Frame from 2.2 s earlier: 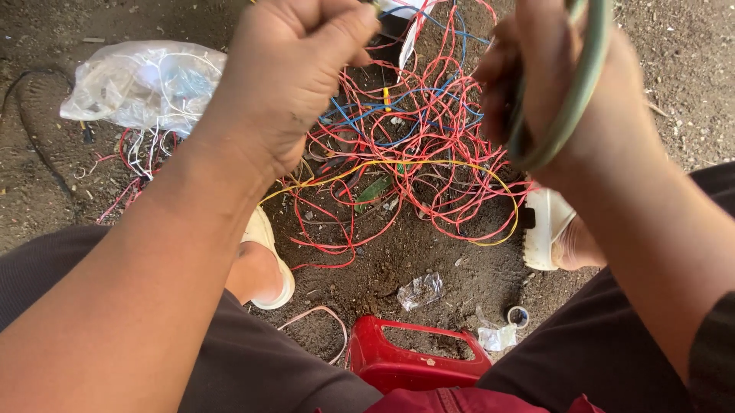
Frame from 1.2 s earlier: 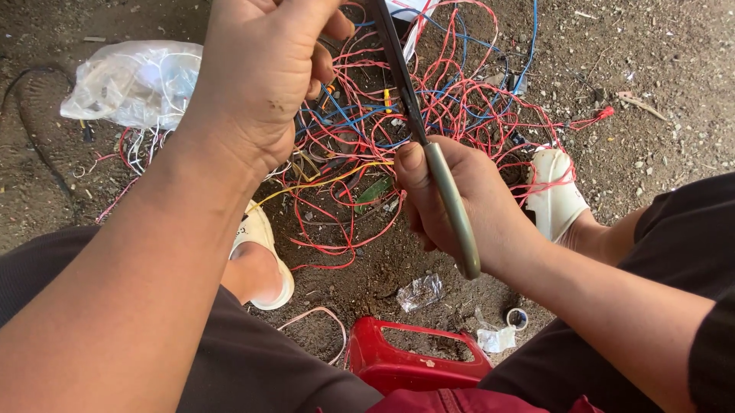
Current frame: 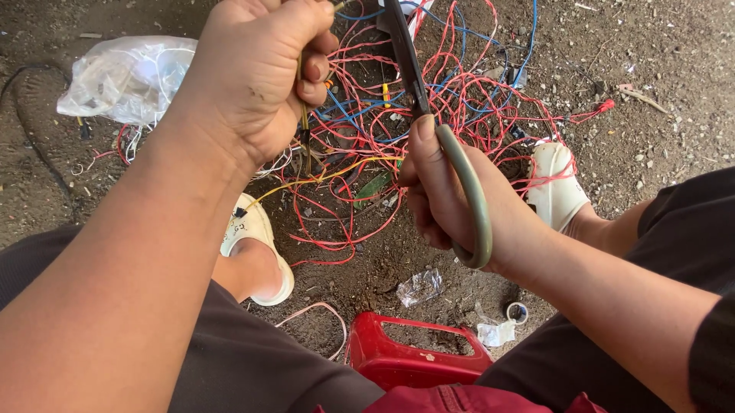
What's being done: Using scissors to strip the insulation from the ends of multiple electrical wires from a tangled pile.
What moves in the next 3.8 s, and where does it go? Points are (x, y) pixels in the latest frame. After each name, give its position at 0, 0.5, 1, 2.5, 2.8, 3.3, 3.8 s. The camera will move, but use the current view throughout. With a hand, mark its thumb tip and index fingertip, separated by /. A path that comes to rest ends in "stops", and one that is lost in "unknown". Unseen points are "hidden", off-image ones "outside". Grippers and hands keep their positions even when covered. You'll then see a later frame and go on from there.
large scissors with grey-green handles: (432, 120) (403, 151) (433, 128) (401, 140) stops
yellow wire with frayed copper ends: (304, 109) (326, 52) (338, 60) (343, 46) (344, 42) (340, 45) (334, 32)
left hand: (332, 10)/(307, 21) (339, 59)/(330, 64) (351, 65)/(335, 69) (360, 57)/(359, 57) (356, 53)/(357, 57) (356, 56)/(354, 59) (354, 43)/(352, 49)
right hand: (416, 118)/(408, 184) (386, 166)/(385, 193) (436, 126)/(394, 187) (386, 147)/(381, 192) (389, 145)/(381, 185) (385, 146)/(380, 186) (379, 154)/(380, 183)

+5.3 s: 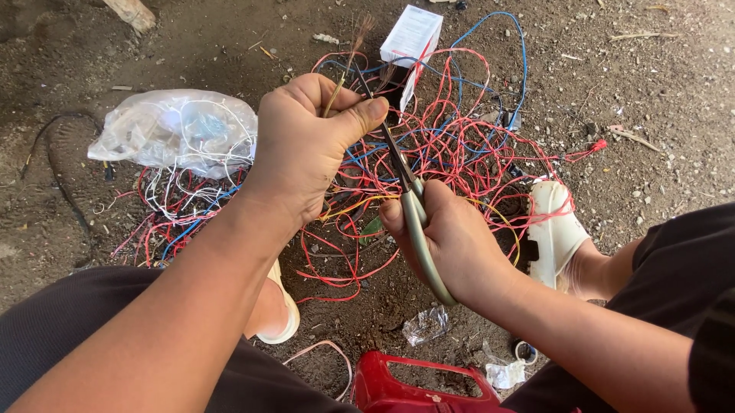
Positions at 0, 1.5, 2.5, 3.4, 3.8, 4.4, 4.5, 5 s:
large scissors with grey-green handles: (407, 186) (397, 196) (544, 148) (465, 151) (395, 217) (392, 219) (392, 218) (395, 202)
yellow wire with frayed copper ends: (333, 101) (321, 113) (411, 187) (330, 108) (306, 109) (312, 112) (315, 114) (326, 125)
left hand: (386, 106)/(356, 110) (368, 115)/(339, 117) (431, 193)/(437, 195) (355, 108)/(354, 115) (332, 102)/(332, 117) (335, 107)/(333, 119) (340, 111)/(340, 119) (361, 125)/(338, 131)
right hand: (386, 204)/(419, 226) (379, 218)/(401, 236) (452, 200)/(474, 203) (459, 150)/(420, 196) (380, 236)/(383, 259) (375, 239)/(396, 263) (375, 237)/(392, 260) (379, 221)/(405, 247)

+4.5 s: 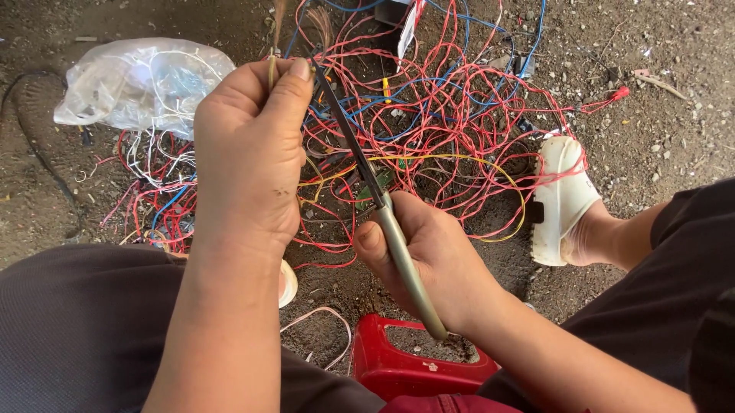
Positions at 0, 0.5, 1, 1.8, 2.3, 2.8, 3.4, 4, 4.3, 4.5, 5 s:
large scissors with grey-green handles: (379, 201) (383, 179) (390, 181) (545, 75) (544, 68) (574, 58) (568, 55) (376, 186) (376, 179) (376, 178) (374, 190)
yellow wire with frayed copper ends: (272, 71) (291, 85) (297, 96) (394, 108) (410, 127) (419, 108) (420, 107) (260, 52) (275, 61) stops
left hand: (306, 65)/(307, 77) (337, 83)/(308, 93) (341, 84)/(321, 98) (417, 112)/(415, 116) (438, 132)/(435, 129) (417, 110)/(420, 112) (412, 108)/(415, 102) (272, 48)/(293, 85) (294, 62)/(291, 103) (297, 60)/(284, 110) (300, 61)/(283, 103)
right hand: (358, 227)/(380, 249) (365, 203)/(396, 231) (371, 199)/(395, 226) (451, 131)/(467, 125) (444, 124)/(470, 115) (481, 89)/(481, 111) (464, 107)/(474, 98) (353, 229)/(383, 223) (348, 226)/(385, 215) (351, 224)/(385, 217) (356, 226)/(368, 222)

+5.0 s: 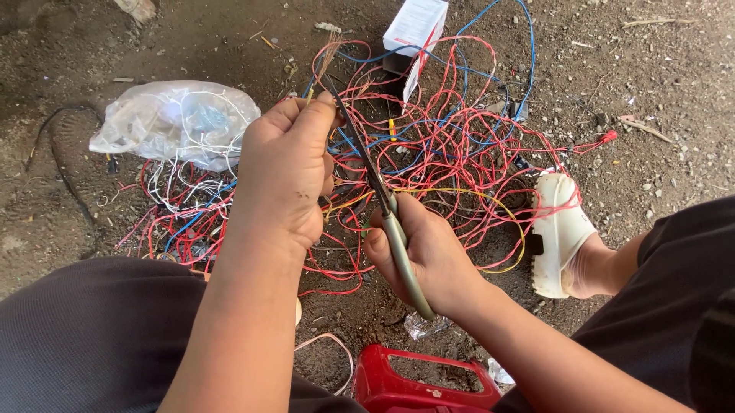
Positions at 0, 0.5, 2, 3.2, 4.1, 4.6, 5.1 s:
large scissors with grey-green handles: (385, 202) (386, 201) (464, 142) (400, 208) (406, 207) (409, 208) (410, 200)
yellow wire with frayed copper ends: (310, 95) (312, 96) (344, 112) (306, 94) (307, 89) (322, 97) (320, 102)
left hand: (329, 95)/(314, 127) (330, 96)/(319, 128) (353, 118)/(359, 119) (305, 92)/(308, 89) (304, 88)/(309, 83) (320, 94)/(325, 96) (333, 96)/(334, 98)
right hand: (369, 232)/(379, 232) (368, 228)/(383, 237) (435, 151)/(426, 178) (387, 228)/(396, 255) (387, 230)/(416, 250) (386, 227)/(410, 252) (390, 219)/(417, 243)

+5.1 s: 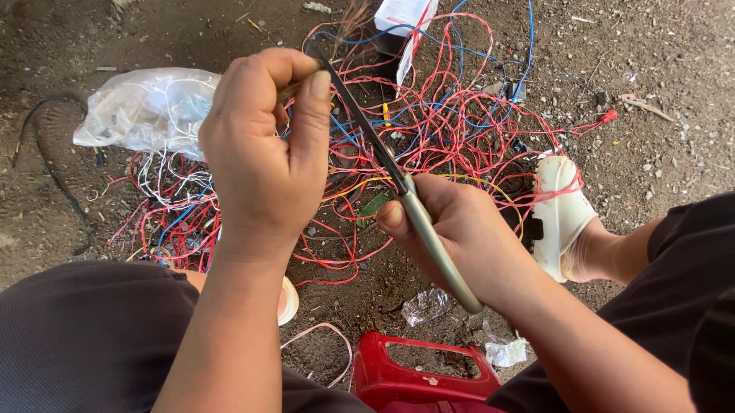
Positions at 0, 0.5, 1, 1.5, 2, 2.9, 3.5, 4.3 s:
large scissors with grey-green handles: (403, 188) (402, 175) (398, 181) (379, 182) (388, 175) (517, 100) (446, 227) (498, 240)
yellow wire with frayed copper ends: (299, 84) (315, 83) (314, 79) (315, 77) (307, 65) (400, 135) (338, 159) (408, 176)
left hand: (313, 77)/(314, 79) (308, 84)/(314, 92) (303, 85)/(310, 84) (298, 79)/(310, 76) (294, 58)/(309, 54) (397, 141)/(395, 157) (335, 149)/(339, 154) (403, 179)/(411, 186)
right hand: (382, 209)/(411, 233) (388, 217)/(418, 213) (379, 220)/(410, 221) (404, 201)/(366, 252) (482, 170)/(355, 258) (430, 137)/(462, 135) (442, 250)/(447, 255) (420, 170)/(427, 177)

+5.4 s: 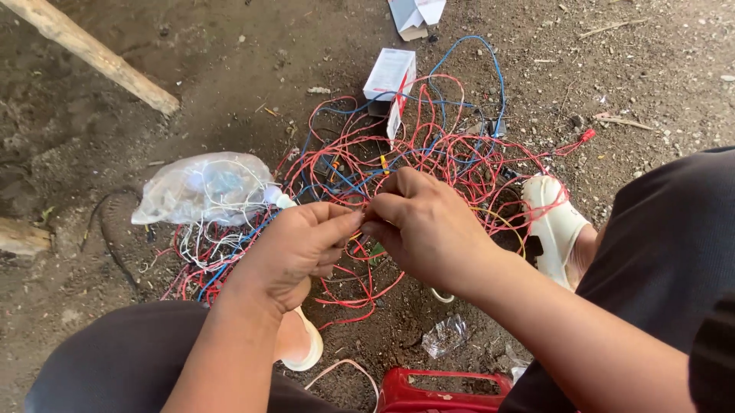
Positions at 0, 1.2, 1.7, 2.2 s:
yellow wire with frayed copper ends: (362, 213) (151, 223) (106, 212) (253, 229)
left hand: (359, 213)/(349, 225) (147, 203)/(147, 205) (101, 201)/(103, 217) (255, 214)/(252, 214)

